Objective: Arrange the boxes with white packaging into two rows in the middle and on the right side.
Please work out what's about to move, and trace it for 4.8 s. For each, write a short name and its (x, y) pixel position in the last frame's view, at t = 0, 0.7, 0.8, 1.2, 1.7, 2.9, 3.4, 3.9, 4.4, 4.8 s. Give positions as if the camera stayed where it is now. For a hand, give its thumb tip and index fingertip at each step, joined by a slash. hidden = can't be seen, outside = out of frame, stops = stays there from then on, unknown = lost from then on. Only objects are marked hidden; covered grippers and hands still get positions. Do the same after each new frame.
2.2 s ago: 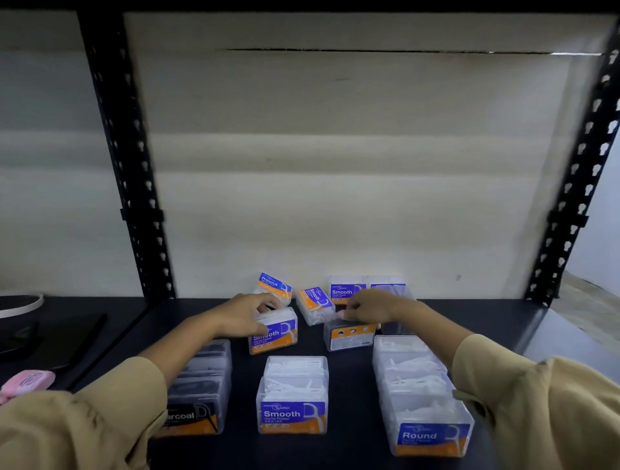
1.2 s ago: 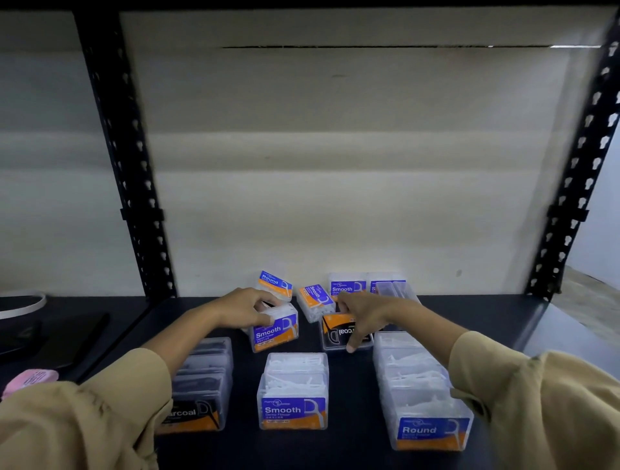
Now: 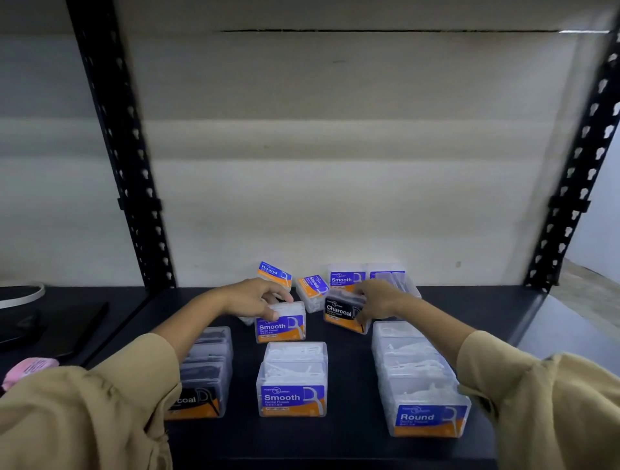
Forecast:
Smooth floss pick box: (281, 323) (294, 326) (294, 326) (297, 325) (295, 329) (295, 335) stops
Charcoal floss pick box: (346, 310) (329, 320) (330, 321) (282, 322) (218, 324) (212, 312) stops
Charcoal floss pick box: (387, 282) (387, 282) (387, 282) (387, 282) (387, 282) (387, 282) (371, 296) (346, 307) (320, 310) (318, 316)
Charcoal floss pick box: (408, 286) (408, 286) (408, 286) (408, 286) (408, 286) (408, 286) (387, 290) (356, 296) (372, 300) (374, 304)
left hand: (276, 316)/(290, 302) (317, 296)/(326, 294) (315, 297)/(325, 298) (308, 303)/(318, 299) (224, 315)/(241, 301) (274, 294)/(290, 292) (317, 294)/(333, 289) (327, 316)/(332, 296) (295, 317)/(298, 302) (308, 303)/(306, 302)
right hand: (357, 322)/(361, 306) (322, 295)/(313, 300) (317, 301)/(307, 305) (312, 321)/(303, 308) (304, 325)/(291, 310) (378, 277)/(399, 264) (377, 319)/(364, 282) (356, 294)/(348, 292) (385, 287)/(379, 298) (362, 303)/(370, 294)

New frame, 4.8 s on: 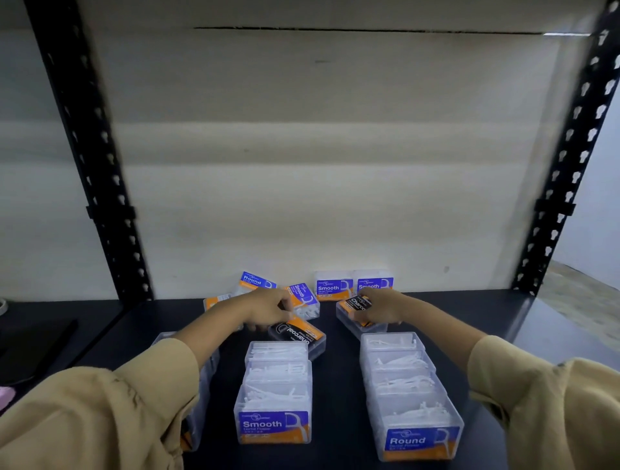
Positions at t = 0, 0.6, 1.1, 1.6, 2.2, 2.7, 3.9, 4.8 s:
Charcoal floss pick box: (298, 336) (308, 330) (321, 323) (293, 310) (99, 322) (63, 431) (71, 438) (71, 438)
Charcoal floss pick box: (360, 316) (364, 309) (363, 309) (355, 320) (267, 279) (219, 291) (137, 293) (87, 384)
left hand: (292, 315)/(291, 313) (317, 333)/(301, 328) (331, 309)/(326, 290) (287, 308)/(293, 289) (86, 317)/(117, 293) (41, 417)/(92, 394) (122, 291)/(124, 261) (77, 394)/(127, 366)
right hand: (349, 313)/(358, 303) (357, 307)/(361, 309) (388, 296)/(374, 280) (371, 307)/(354, 297) (281, 278)/(280, 264) (228, 289)/(234, 278) (172, 302)/(181, 287) (219, 356)/(228, 329)

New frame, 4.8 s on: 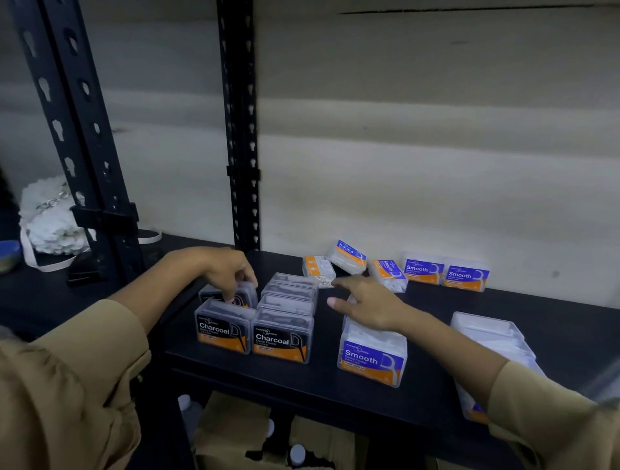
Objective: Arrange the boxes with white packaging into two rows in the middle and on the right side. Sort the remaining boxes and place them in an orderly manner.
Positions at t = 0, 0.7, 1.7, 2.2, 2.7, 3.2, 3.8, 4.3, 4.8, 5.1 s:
Charcoal floss pick box: (229, 296) (234, 298) hidden hidden hidden hidden (239, 288) (239, 288) (239, 288) hidden
Round floss pick box: (347, 258) (347, 258) (350, 258) (353, 259) (359, 276) (379, 279) (404, 274) (457, 305) (476, 313) (475, 312)
Smooth floss pick box: (388, 274) (388, 274) (386, 268) (391, 275) (400, 287) (401, 296) (397, 296) (377, 294) (375, 298) (373, 299)
left hand: (227, 299)/(255, 290) (239, 295)/(254, 309) (346, 243)/(334, 239) (350, 254)/(341, 241) (351, 275)/(352, 260) (367, 278)/(372, 264) (391, 289)/(402, 279) (365, 286)/(388, 280) (356, 290)/(387, 294) (356, 276)/(378, 276)
right hand: (328, 297)/(332, 280) (333, 308)/(340, 286) (379, 281)/(396, 265) (389, 291)/(406, 270) (409, 290)/(411, 269) (418, 294)/(415, 283) (409, 274)/(394, 267) (482, 297)/(463, 288) (506, 308)/(481, 307) (501, 300)/(478, 303)

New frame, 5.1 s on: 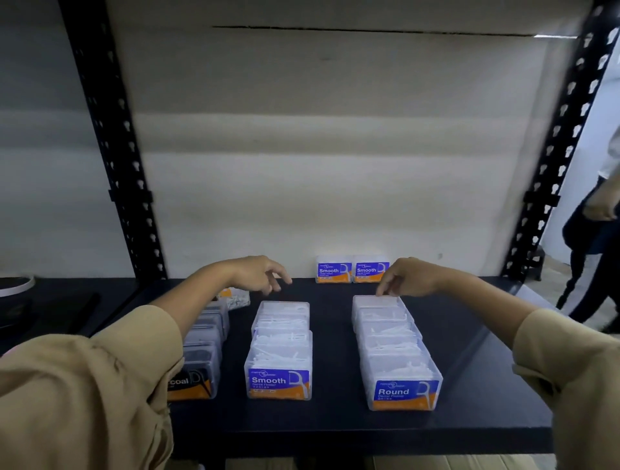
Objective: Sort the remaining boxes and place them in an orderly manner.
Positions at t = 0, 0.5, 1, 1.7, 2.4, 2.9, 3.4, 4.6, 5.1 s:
Round floss pick box: (233, 298) (233, 291) (264, 284) (277, 280) (276, 281) (300, 277) (304, 276) (362, 287) (373, 289)
Smooth floss pick box: (334, 270) (334, 270) (332, 269) (331, 272) (328, 288) (320, 291) (321, 291) (291, 294) (290, 295)
left hand: (263, 291)/(287, 287) (236, 276)/(216, 281) (268, 296)/(259, 275) (277, 282)/(290, 273) (269, 282)/(282, 262) (291, 276)/(305, 265) (314, 275)/(317, 268) (276, 292)/(292, 281) (279, 282)/(294, 284)
right hand: (394, 289)/(377, 295) (368, 266)/(356, 248) (342, 273)/(337, 249) (339, 269)/(336, 250) (336, 283)/(331, 265) (330, 285)/(324, 269) (318, 267)/(309, 260) (382, 282)/(365, 273) (393, 288)/(372, 284)

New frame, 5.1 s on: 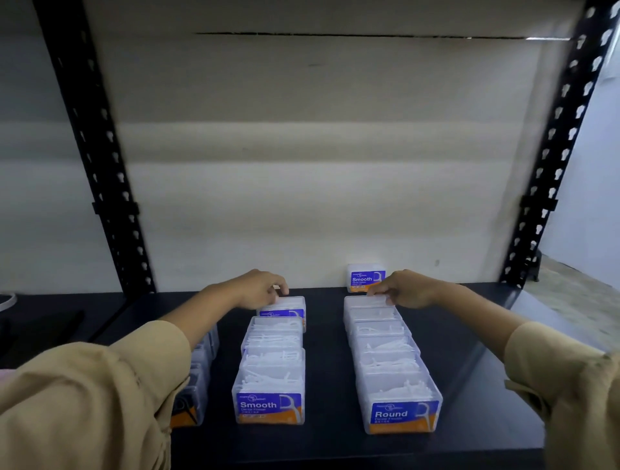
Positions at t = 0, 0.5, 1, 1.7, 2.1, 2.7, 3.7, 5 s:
Smooth floss pick box: (366, 278) (366, 278) (366, 278) (362, 277) (350, 284) (312, 302) (273, 299) (278, 298)
left hand: (271, 295)/(286, 296) (271, 303)/(289, 309) (286, 293)/(298, 289) (277, 299)/(290, 295) (269, 302)/(283, 294) (264, 338)/(277, 319) (263, 338)/(276, 322) (398, 402)/(393, 372)
right hand: (390, 299)/(368, 294) (391, 298)/(368, 295) (380, 271)/(371, 261) (373, 279)/(370, 262) (360, 281)/(357, 264) (320, 295)/(319, 278) (299, 291)/(281, 297) (412, 364)/(382, 326)

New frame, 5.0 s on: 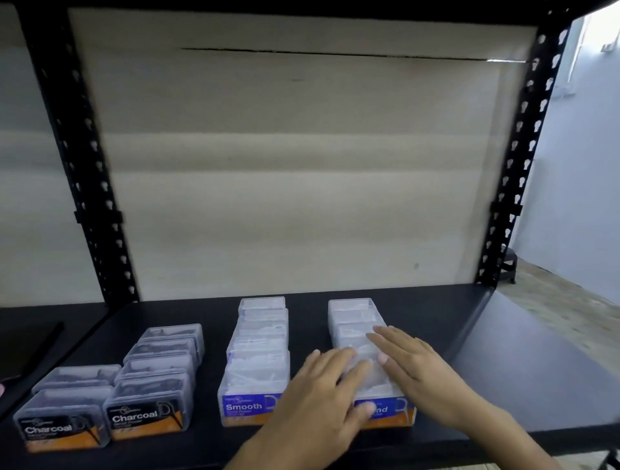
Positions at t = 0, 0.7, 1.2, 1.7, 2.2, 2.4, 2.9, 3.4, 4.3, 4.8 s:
Round floss pick box: (355, 318) (355, 318) (355, 318) (355, 318) (355, 318) (355, 318) (357, 331) (357, 331) (386, 339) (390, 338)
Round floss pick box: (351, 305) (351, 305) (351, 305) (351, 305) (351, 305) (351, 305) (352, 308) (405, 320) (434, 338) (427, 338)
pair of Round floss pick boxes: (358, 341) (363, 344) (405, 362) (443, 380) (452, 382) stops
left hand: (377, 396)/(373, 369) (376, 427)/(365, 389) (357, 400)/(346, 355) (408, 394)/(398, 341) (413, 381)/(407, 334) (384, 332)/(381, 303) (349, 337)/(364, 310) (356, 342)/(364, 311) (392, 334)/(393, 327) (413, 411)/(390, 328)
right hand: (388, 358)/(363, 326) (366, 340)/(349, 318) (414, 366)/(388, 324) (455, 386)/(424, 340) (449, 373)/(425, 336) (403, 320)/(387, 301) (370, 311)/(350, 299) (421, 314)/(402, 301) (449, 336)/(428, 325) (440, 408)/(426, 324)

